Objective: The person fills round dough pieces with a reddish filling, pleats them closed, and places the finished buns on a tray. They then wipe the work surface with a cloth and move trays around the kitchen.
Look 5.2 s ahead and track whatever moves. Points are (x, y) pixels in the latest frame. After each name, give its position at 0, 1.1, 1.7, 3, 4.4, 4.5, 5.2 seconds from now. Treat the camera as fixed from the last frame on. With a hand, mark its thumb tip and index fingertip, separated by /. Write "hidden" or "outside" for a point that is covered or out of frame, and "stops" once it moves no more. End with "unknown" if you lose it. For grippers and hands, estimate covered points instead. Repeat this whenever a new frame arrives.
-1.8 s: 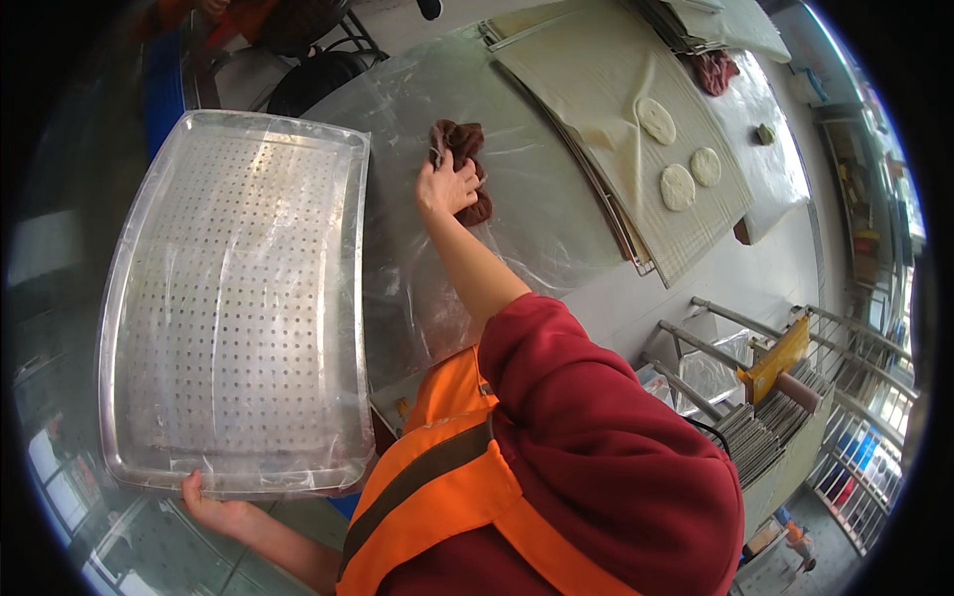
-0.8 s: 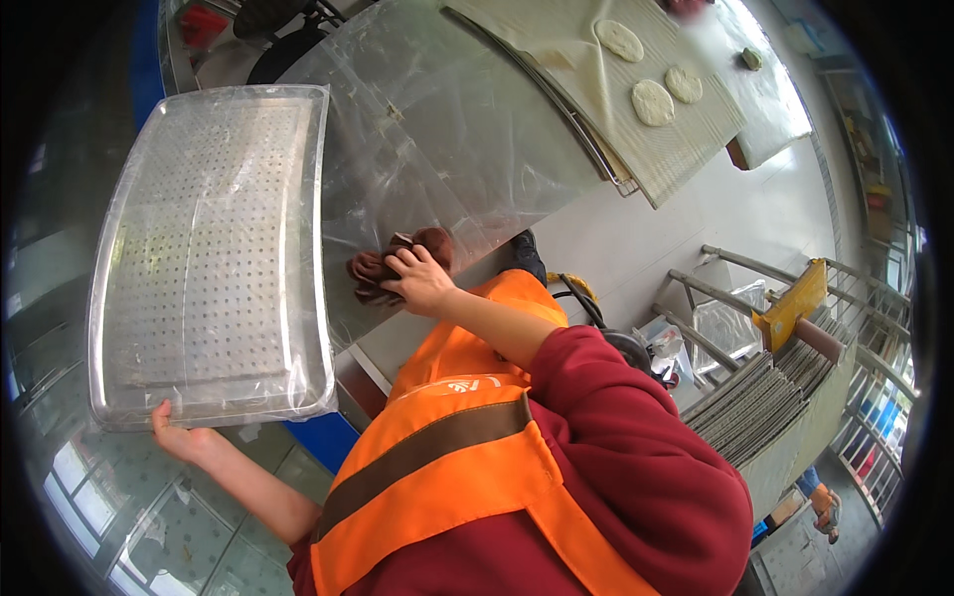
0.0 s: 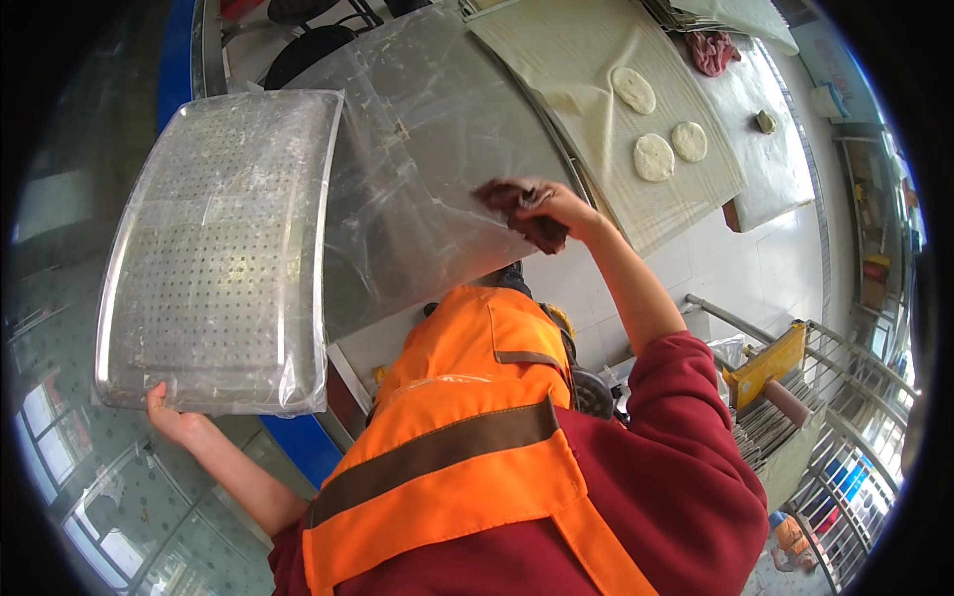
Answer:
perforated metal tray in plastic: (221, 246) (233, 231) (288, 208) hidden hidden hidden hidden
brown cloth: (525, 212) (434, 268) (555, 257) (796, 278) (831, 139) (830, 128) (851, 108)
left hand: (157, 383)/(157, 375) (176, 394)/(179, 380) (266, 350)/(283, 341) (779, 94)/(777, 110) unknown
right hand: (518, 209)/(513, 196) (434, 287)/(423, 263) (554, 275)/(566, 252) (800, 271)/(797, 269) (833, 137)/(832, 137) (832, 127)/(830, 126) (859, 116)/(853, 108)

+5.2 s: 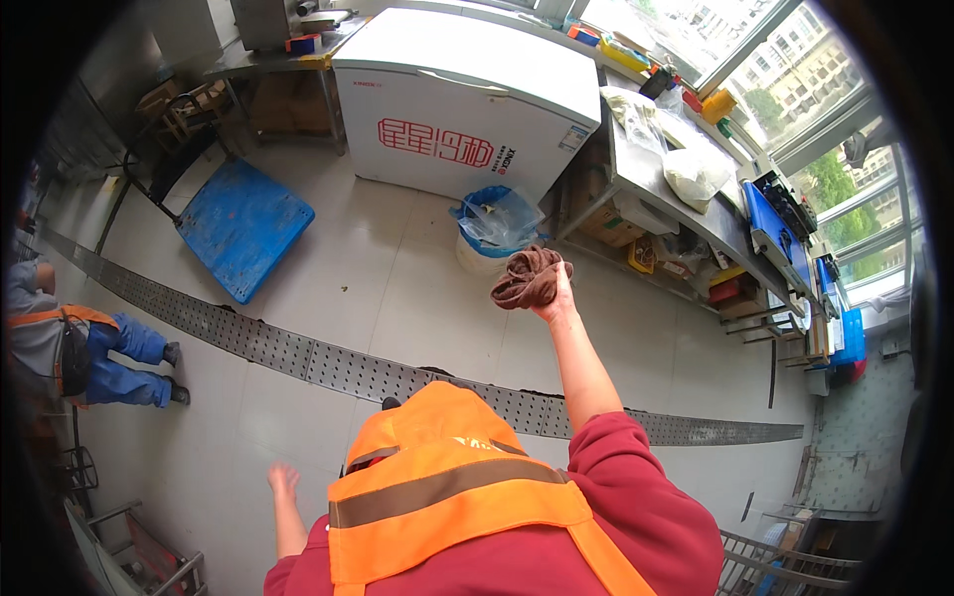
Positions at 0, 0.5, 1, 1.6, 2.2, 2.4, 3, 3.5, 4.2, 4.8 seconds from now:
brown cloth: (526, 279) (512, 216) (520, 232) (395, 394) outside outside outside outside outside outside
left hand: (278, 460)/(279, 461) (383, 457)/(380, 460) (441, 420)/(439, 424) (465, 512)/(466, 494) outside outside outside outside outside outside
right hand: (561, 261)/(533, 257) (524, 214)/(522, 220) (540, 205)/(539, 213) (429, 426)/(432, 423) outside outside outside outside outside outside

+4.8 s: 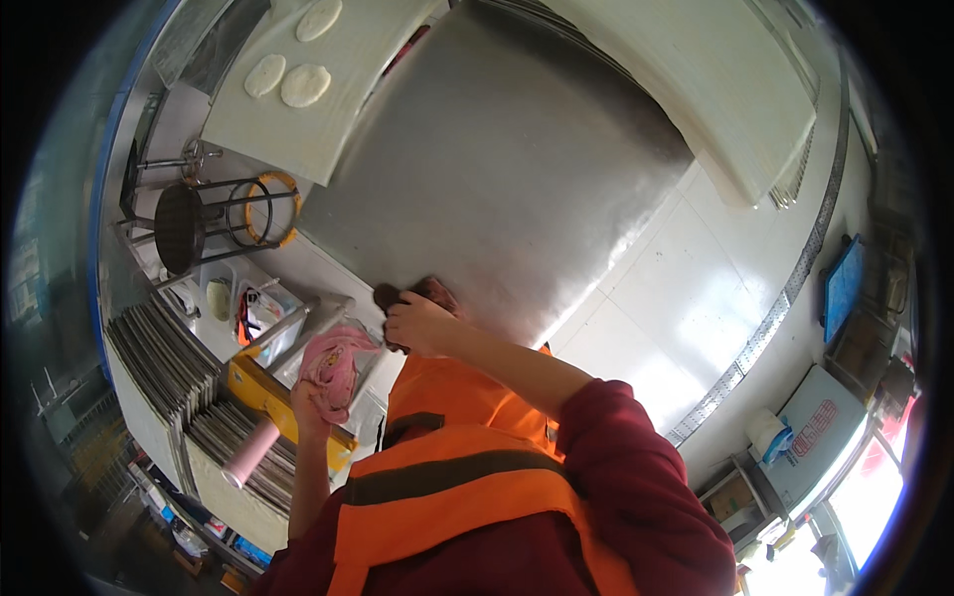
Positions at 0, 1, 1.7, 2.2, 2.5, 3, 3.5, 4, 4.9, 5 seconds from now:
brown cloth: (414, 305) (514, 295) (559, 209) stops
pink cloth: (335, 368) (384, 193) (399, 250) stops
white digital scale: outside outside outside (439, 112) (448, 176) (461, 163) stops
stack of wire racks with liners: (715, 82) (715, 82) (715, 82) (715, 82) (715, 82) (768, 32) (758, 30) (760, 28) (738, 39) (738, 37)
left hand: (318, 387)/(321, 378) (416, 258)/(397, 236) outside (377, 194)/(389, 178) (411, 214)/(388, 231) (580, 93)/(576, 91) (617, 134)/(583, 141) (638, 102)/(619, 106) (635, 111)/(623, 113) (644, 120)/(635, 119)
right hand: (411, 348)/(398, 338) (521, 338)/(507, 325) outside (474, 115)/(467, 71) (642, 86)/(648, 37) (729, 55)/(724, 23) (765, 57)/(759, 47) (740, 31)/(735, 22) (782, 72)/(770, 63) (792, 74)/(784, 70)

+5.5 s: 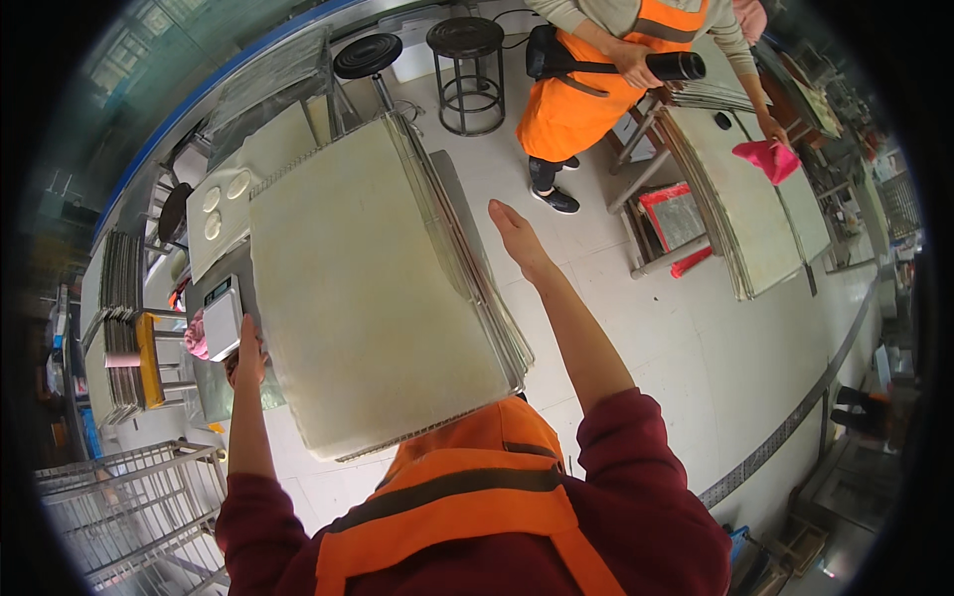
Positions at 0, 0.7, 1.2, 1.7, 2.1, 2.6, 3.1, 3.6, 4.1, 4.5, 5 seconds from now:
stack of wire racks with liners: (380, 291) (378, 283) (394, 272) stops
lined rack with three dough rounds: (238, 186) (238, 186) (238, 186) (238, 186) (238, 186) (238, 186) (240, 178) (248, 166) (249, 164) (237, 160) (239, 148)
left hand: (248, 323)/(255, 326) (306, 386)/(338, 373) (277, 417)/(305, 411) (161, 366)/(171, 362) (167, 313)/(179, 313) (206, 206)/(221, 216) (213, 184)/(231, 196) (207, 163)/(221, 170) (210, 154)/(220, 163) (208, 152)/(219, 160) (202, 161)/(215, 167)
right hand: (493, 208)/(492, 204) (497, 240)/(476, 257) (535, 171)/(551, 155) (224, 276)/(228, 277) (254, 259)/(263, 266) (258, 243)/(279, 252) (258, 236)/(277, 248) (344, 178)/(362, 190) (347, 212)/(356, 226) (322, 204)/(330, 224) (327, 158)/(320, 172)

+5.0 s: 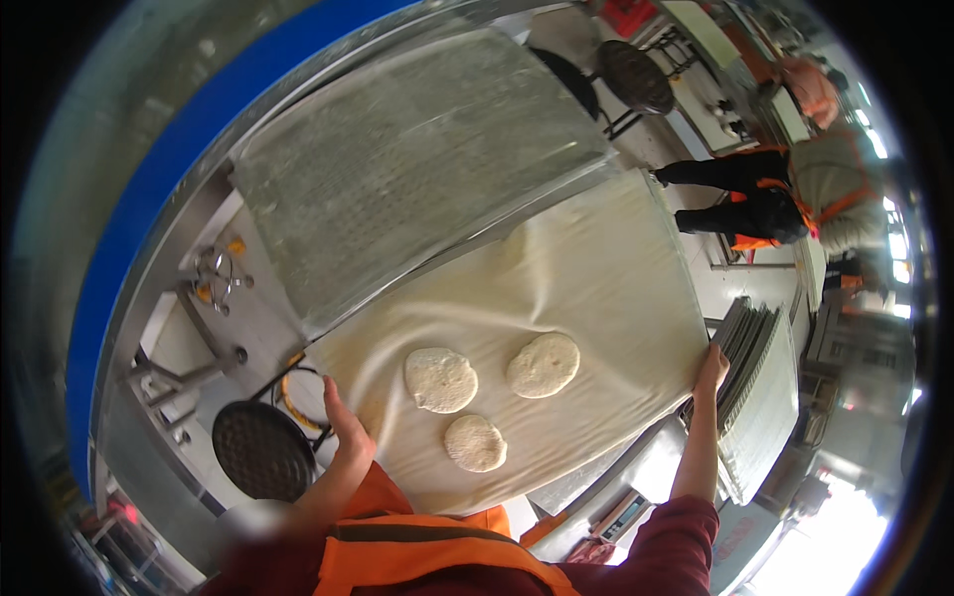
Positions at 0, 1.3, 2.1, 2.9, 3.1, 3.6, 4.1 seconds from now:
stack of wire racks with liners: (760, 399) (760, 399) (760, 399) (760, 399) (760, 399) (760, 399) (746, 414)
lined rack with three dough rounds: (522, 350) (379, 178) (392, 191) stops
left hand: (322, 380)/(343, 367) (198, 247)/(213, 242) (376, 254)/(374, 245) (663, 569)/(660, 565) (658, 550)/(651, 550) (639, 490)/(635, 495) (673, 464)/(674, 451)
right hand: (713, 345)/(702, 357) (549, 132)/(547, 147) (590, 522)/(598, 519) (544, 594)/(538, 589) (596, 586)/(593, 582) (644, 562)/(641, 559) (712, 493)/(709, 492)

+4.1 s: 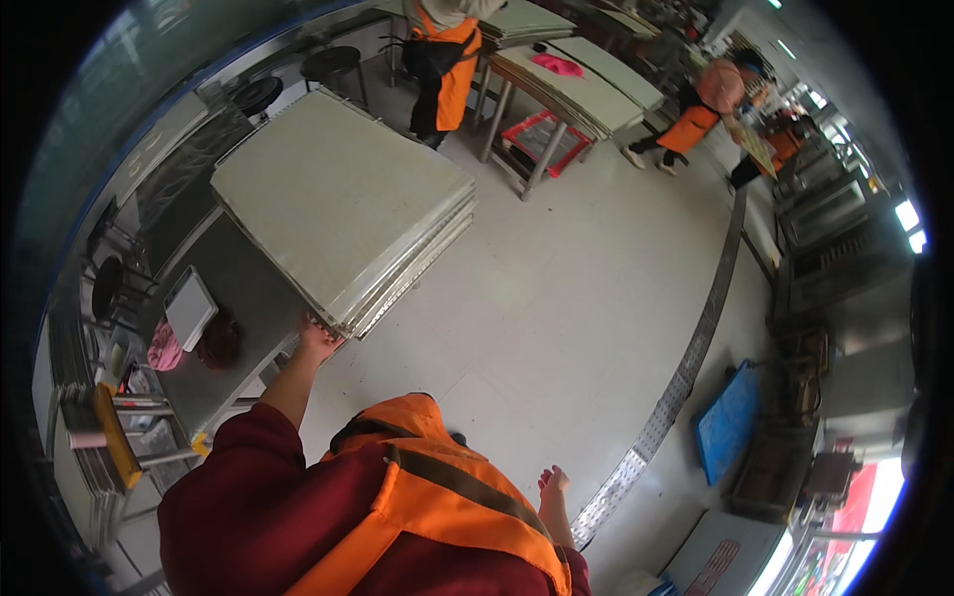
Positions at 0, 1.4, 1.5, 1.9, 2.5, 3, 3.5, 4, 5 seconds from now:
stack of wire racks with liners: (343, 201) (332, 176) (331, 177) (320, 179) (294, 188) (268, 178) (263, 189) (235, 179) (200, 170)
left hand: (304, 308)/(329, 309) (421, 308)/(427, 298) (429, 301)/(436, 291) (460, 261)/(463, 255) (461, 214)/(458, 210) (348, 224)/(356, 224) (341, 211)/(350, 210) (288, 203)/(299, 204) (245, 209)/(259, 210)
right hand: (554, 467)/(552, 466) (417, 173)/(420, 182) (414, 167)/(417, 174) (380, 159)/(381, 163) (316, 136)/(323, 143) (296, 140)/(305, 145) (284, 136)/(295, 140) (266, 127)/(275, 133) (193, 148)/(199, 157)

